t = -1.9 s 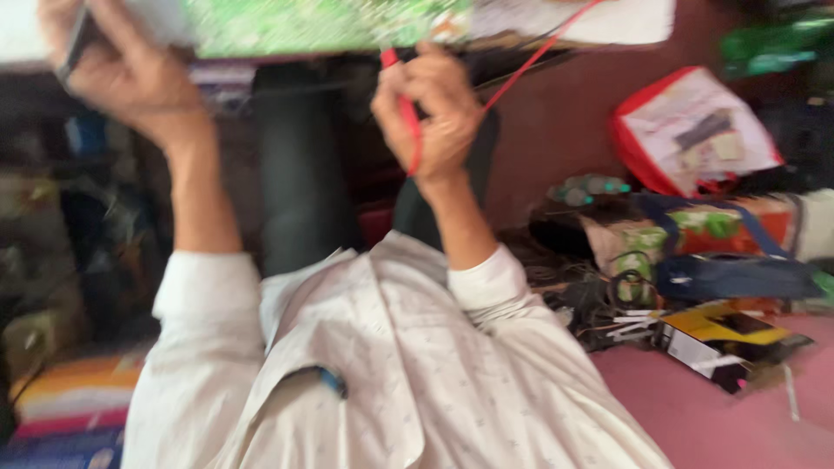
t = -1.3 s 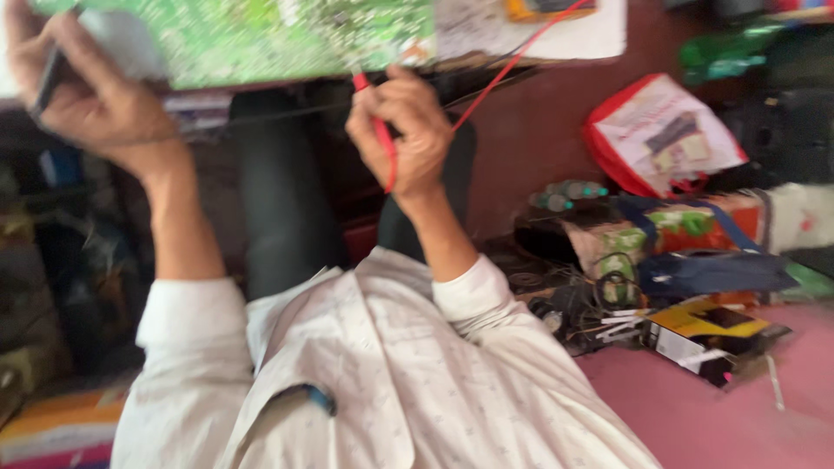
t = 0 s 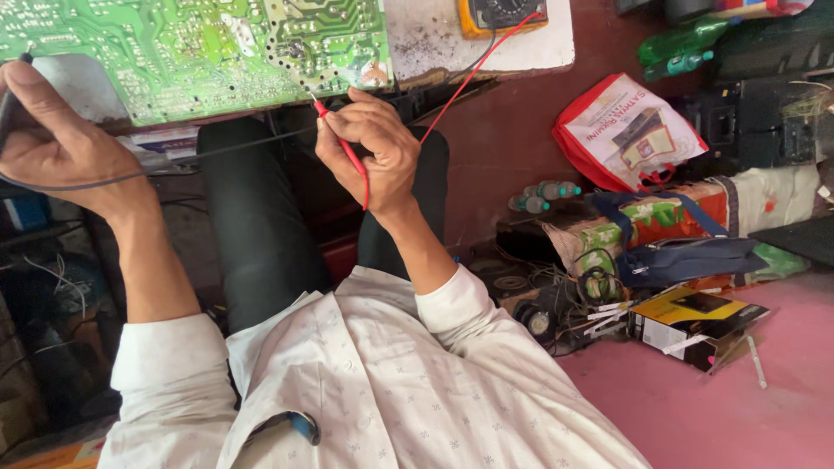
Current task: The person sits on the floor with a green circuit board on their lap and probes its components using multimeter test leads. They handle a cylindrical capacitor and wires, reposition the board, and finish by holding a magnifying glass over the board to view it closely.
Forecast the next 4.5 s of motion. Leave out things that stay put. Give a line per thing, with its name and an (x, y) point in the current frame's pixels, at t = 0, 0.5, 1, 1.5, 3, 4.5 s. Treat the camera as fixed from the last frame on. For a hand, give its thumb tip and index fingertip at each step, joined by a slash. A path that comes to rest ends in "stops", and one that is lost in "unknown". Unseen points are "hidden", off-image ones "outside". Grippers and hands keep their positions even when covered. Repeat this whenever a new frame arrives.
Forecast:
black multimeter probe: (9, 107) (6, 123) (9, 132) (8, 115) (10, 129) (35, 128)
left hand: (19, 76)/(64, 78) (29, 79)/(43, 81) (38, 90)/(25, 87) (19, 73)/(58, 75) (45, 88)/(51, 105) (72, 83)/(79, 105)
right hand: (321, 122)/(332, 120) (330, 123)/(339, 119) (333, 115)/(343, 121) (322, 121)/(334, 123) (337, 113)/(347, 123) (333, 129)/(341, 128)

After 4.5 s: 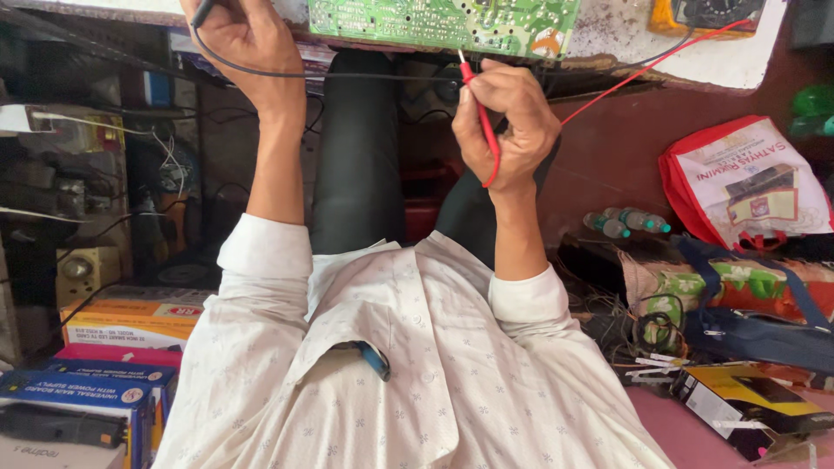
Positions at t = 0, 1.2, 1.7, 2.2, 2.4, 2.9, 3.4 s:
red multimeter probe: (478, 104) (445, 66) (428, 68) (452, 66) (451, 63) (448, 61) (427, 61)
black multimeter probe: (202, 12) (207, 12) (193, 3) (213, 14) (209, 18) (210, 11) outside
right hand: (467, 88)/(478, 89) (430, 44)/(449, 60) (410, 50)/(429, 55) (438, 40)/(460, 62) (436, 38)/(462, 63) (431, 43)/(450, 57) (410, 42)/(434, 58)

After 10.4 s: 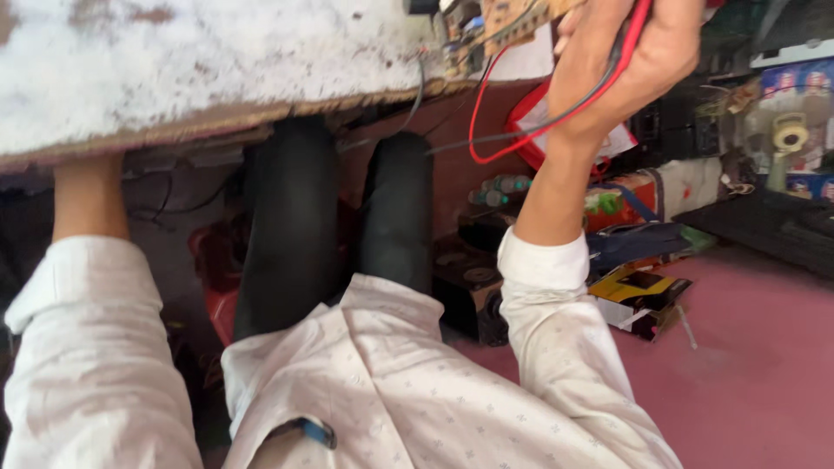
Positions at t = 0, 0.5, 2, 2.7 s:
green and tan circuit board: (511, 23) outside outside outside
red multimeter probe: (635, 29) (650, 23) (617, 16) (668, 12)
black multimeter probe: (618, 42) (633, 47) (596, 40) (652, 66)
left hand: (134, 51)/(113, 44) (136, 56)/(117, 48) (127, 93)/(103, 86) (416, 189)/(425, 165)
right hand: outside outside outside outside/(636, 14)

